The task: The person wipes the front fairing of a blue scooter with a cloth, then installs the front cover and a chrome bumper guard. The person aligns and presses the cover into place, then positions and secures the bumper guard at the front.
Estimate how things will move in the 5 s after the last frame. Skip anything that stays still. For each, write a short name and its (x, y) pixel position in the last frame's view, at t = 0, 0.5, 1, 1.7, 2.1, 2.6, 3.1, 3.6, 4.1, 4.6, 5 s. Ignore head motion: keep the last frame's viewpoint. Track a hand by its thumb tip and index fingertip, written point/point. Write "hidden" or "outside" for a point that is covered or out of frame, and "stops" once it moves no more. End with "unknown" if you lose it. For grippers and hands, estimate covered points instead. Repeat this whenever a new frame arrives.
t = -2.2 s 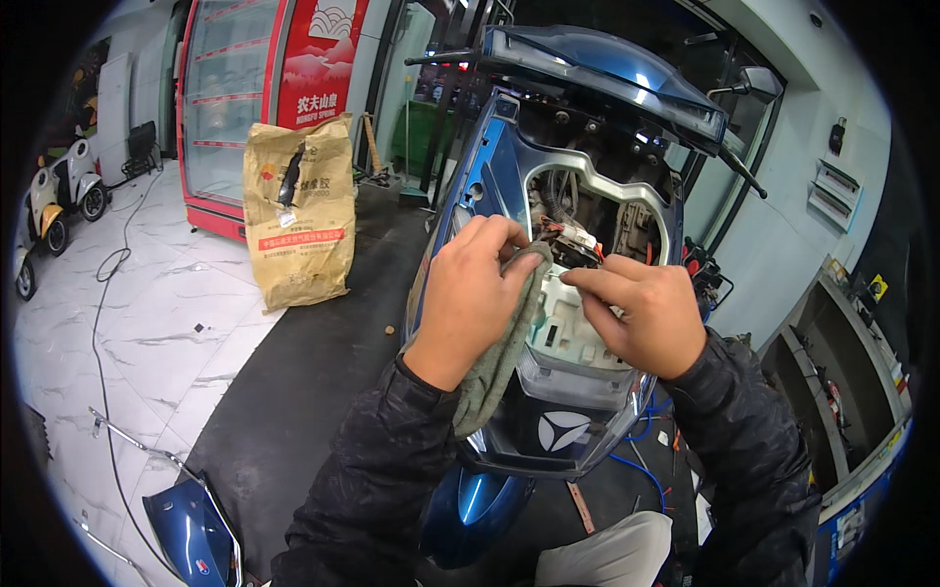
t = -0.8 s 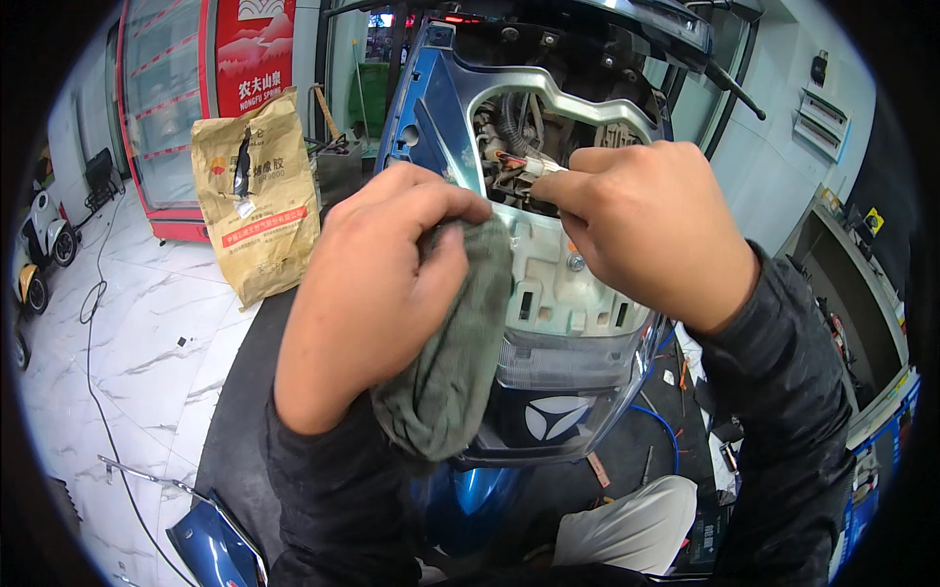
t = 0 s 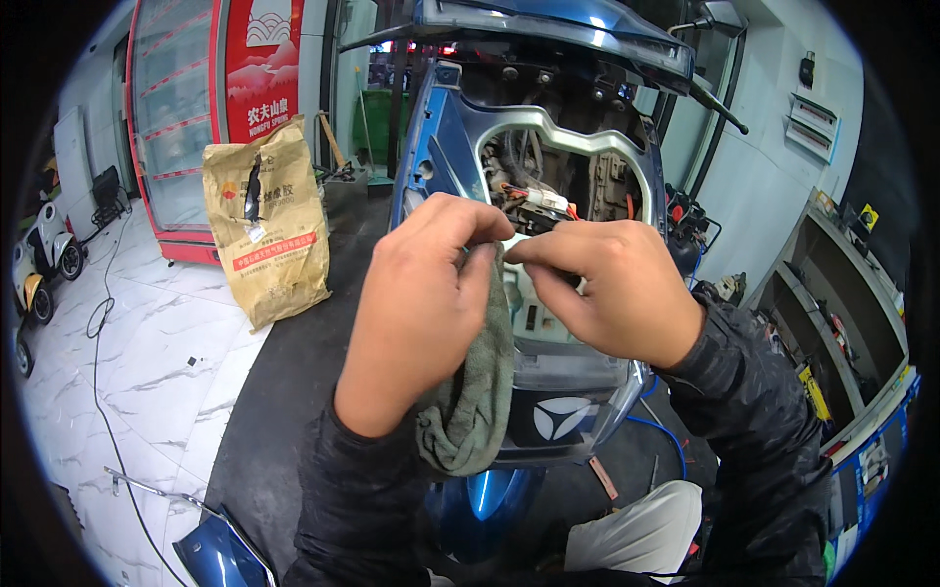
gray-green cloth: (473, 384) (507, 391) (522, 417) (443, 394) (474, 392) (463, 398) (489, 378) (557, 270) (535, 391) (559, 409) (497, 349)
left hand: (483, 251)/(495, 230) (494, 248)/(515, 222) (517, 277)/(548, 244) (554, 315)/(523, 277) (567, 345)/(548, 289) (542, 343)/(535, 301) (551, 362)/(548, 321) (525, 342)/(531, 306) (501, 320)/(502, 282) (532, 341)/(529, 308) (549, 342)/(547, 286)
right hand: (545, 275)/(528, 262) (573, 290)/(555, 276) (562, 295)/(558, 262) (571, 272)/(557, 249) (588, 277)/(570, 257) (554, 274)/(550, 261) (565, 292)/(553, 279) (557, 274)/(550, 261) (530, 268)/(516, 249) (556, 277)/(554, 270) (573, 258)/(565, 253)

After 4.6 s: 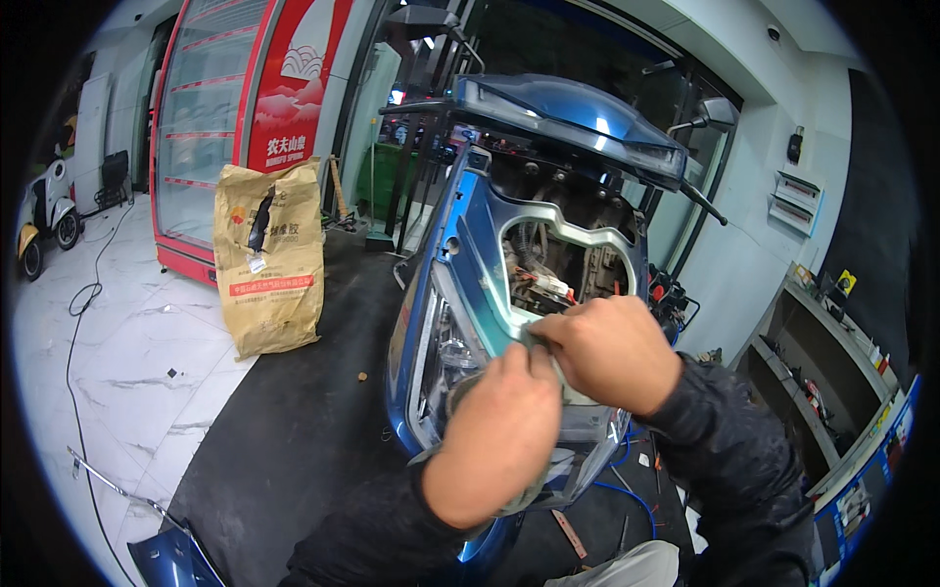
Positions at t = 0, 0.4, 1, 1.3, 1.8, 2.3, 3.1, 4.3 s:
gray-green cloth: (535, 470) (481, 411) (507, 410) (505, 409) (589, 438) (461, 524) (555, 493) (534, 524)
small thin screwdriver: hidden hidden hidden hidden hidden (596, 493) hidden (672, 494)
left hand: (530, 399)/(529, 372) (543, 400)/(545, 355) (563, 405)/(556, 375) (560, 400)/(555, 363) (593, 463)/(587, 436) (572, 522)/(586, 485) (764, 519)/(757, 514) (326, 476)/(321, 459)
right hand: (553, 348)/(552, 342) (569, 333)/(562, 329) (571, 345)/(558, 329) (578, 344)/(567, 328) (672, 400)/(670, 378) (601, 505)/(598, 488) (585, 501)/(596, 480) (667, 493)/(649, 498)

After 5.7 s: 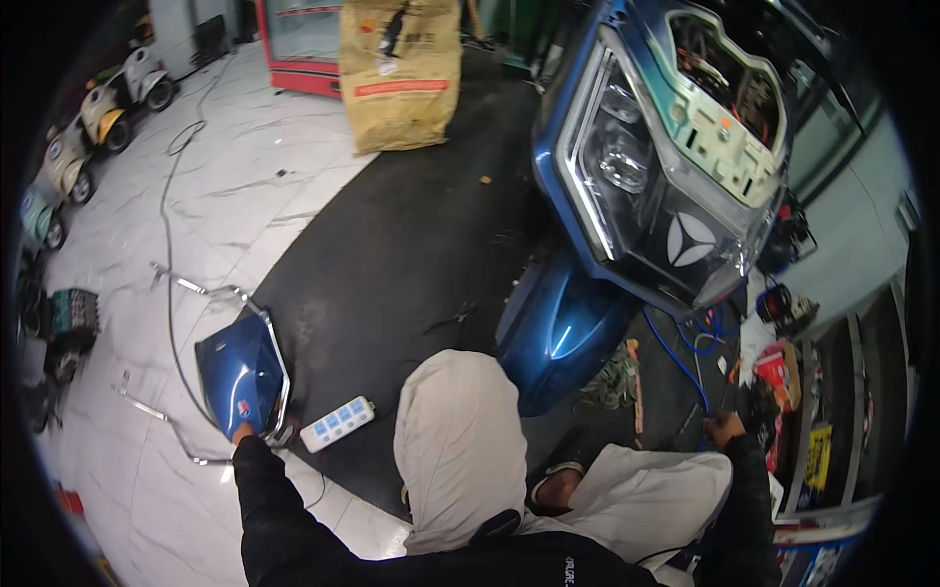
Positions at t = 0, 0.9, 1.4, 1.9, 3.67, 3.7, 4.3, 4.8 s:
blue scooter front cover: (241, 376) (218, 348) (184, 247) hidden (309, 348) (195, 293) (274, 204) hidden
left hand: (240, 413)/(242, 419) (193, 364)/(197, 362) (166, 329)/(161, 307) (328, 278)/(368, 212) (396, 277)/(421, 288) (394, 267)/(418, 277) (432, 264)/(445, 280) unknown
right hand: (704, 424)/(709, 429) (683, 385)/(682, 392) (696, 366)/(694, 370) (648, 535)/(754, 349) (491, 534)/(489, 502) (494, 523)/(496, 486) (662, 369)/(658, 364) (680, 343)/(670, 344)

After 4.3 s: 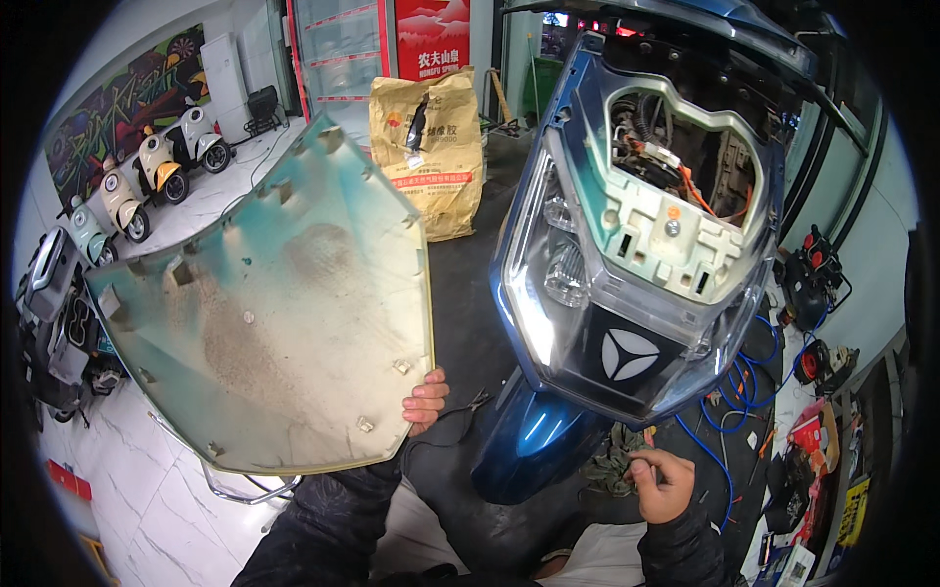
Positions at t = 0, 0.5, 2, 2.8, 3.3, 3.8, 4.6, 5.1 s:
blue scooter front cover: (279, 316) hidden (292, 328) (301, 329) (307, 334) (319, 335) (319, 333) (313, 323)
right hand: (632, 467)/(629, 461) (660, 439)/(651, 439) (648, 444)/(643, 443) (634, 449)/(629, 449) (637, 453)/(633, 455) (661, 439)/(656, 441) (674, 433)/(669, 437) (662, 429)/(658, 437)

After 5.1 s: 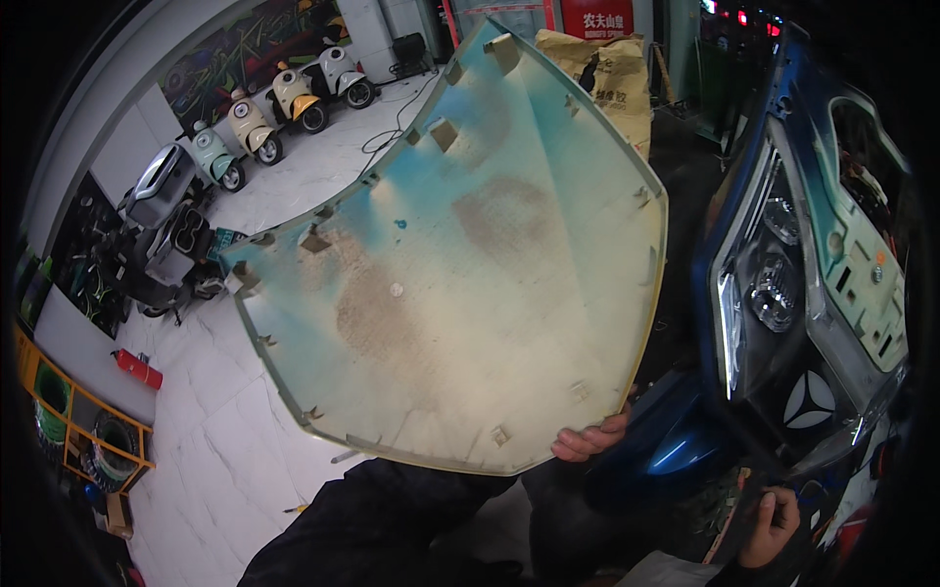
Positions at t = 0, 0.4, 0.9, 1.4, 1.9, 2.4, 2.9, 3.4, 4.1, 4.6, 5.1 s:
blue scooter front cover: (463, 279) (452, 270) (385, 263) (428, 219) (568, 319) (651, 325) (827, 245) (845, 234) (858, 221) (860, 222) (843, 213)
left hand: (632, 383)/(602, 427) (611, 377)/(594, 417) (531, 342)/(539, 353) (507, 325)/(519, 336) (550, 359)/(575, 365) (585, 329)/(604, 308) (682, 221)/(677, 223) (751, 171)/(730, 176) (799, 176)/(743, 133) (811, 226)/(762, 146) (816, 74)/(761, 49)
right hand: (771, 492)/(762, 498) (750, 498)/(743, 504) (699, 518)/(705, 502) (617, 541)/(684, 456) (628, 516)/(644, 487) (691, 490)/(779, 434) (884, 379)/(900, 353) (901, 340)/(908, 336) unknown

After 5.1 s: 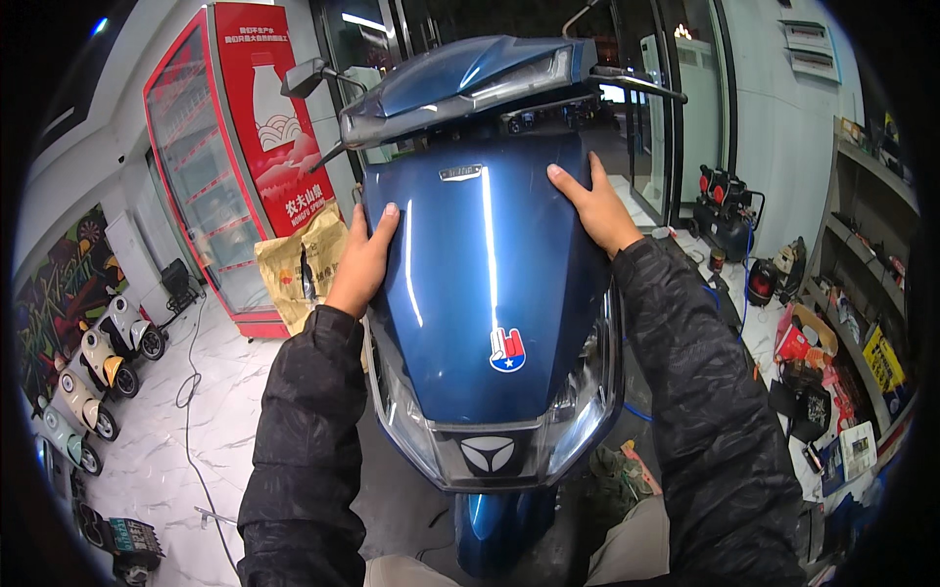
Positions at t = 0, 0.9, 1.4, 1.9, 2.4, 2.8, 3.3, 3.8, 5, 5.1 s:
blue scooter front cover: (482, 271) (476, 269) (480, 277) (484, 278) (486, 292) stops
chrome bumper guard: (217, 517) (217, 517) (217, 517) (217, 517) (217, 517) (217, 517) (217, 517) (217, 517) outside outside
left hand: (389, 208)/(365, 206) (394, 260)/(370, 247) (400, 252)/(358, 232) (480, 314)/(432, 254) (391, 480)/(371, 459) (440, 504)/(429, 488) (450, 511)/(430, 493) outside outside outside
right hand: (555, 168)/(591, 160) (548, 227)/(592, 201) (551, 215)/(589, 185) (511, 292)/(546, 230) (732, 488)/(740, 481) (673, 560)/(701, 546) (680, 517)/(704, 504) (742, 468)/(747, 457) (717, 437)/(725, 426) (714, 437)/(722, 426)

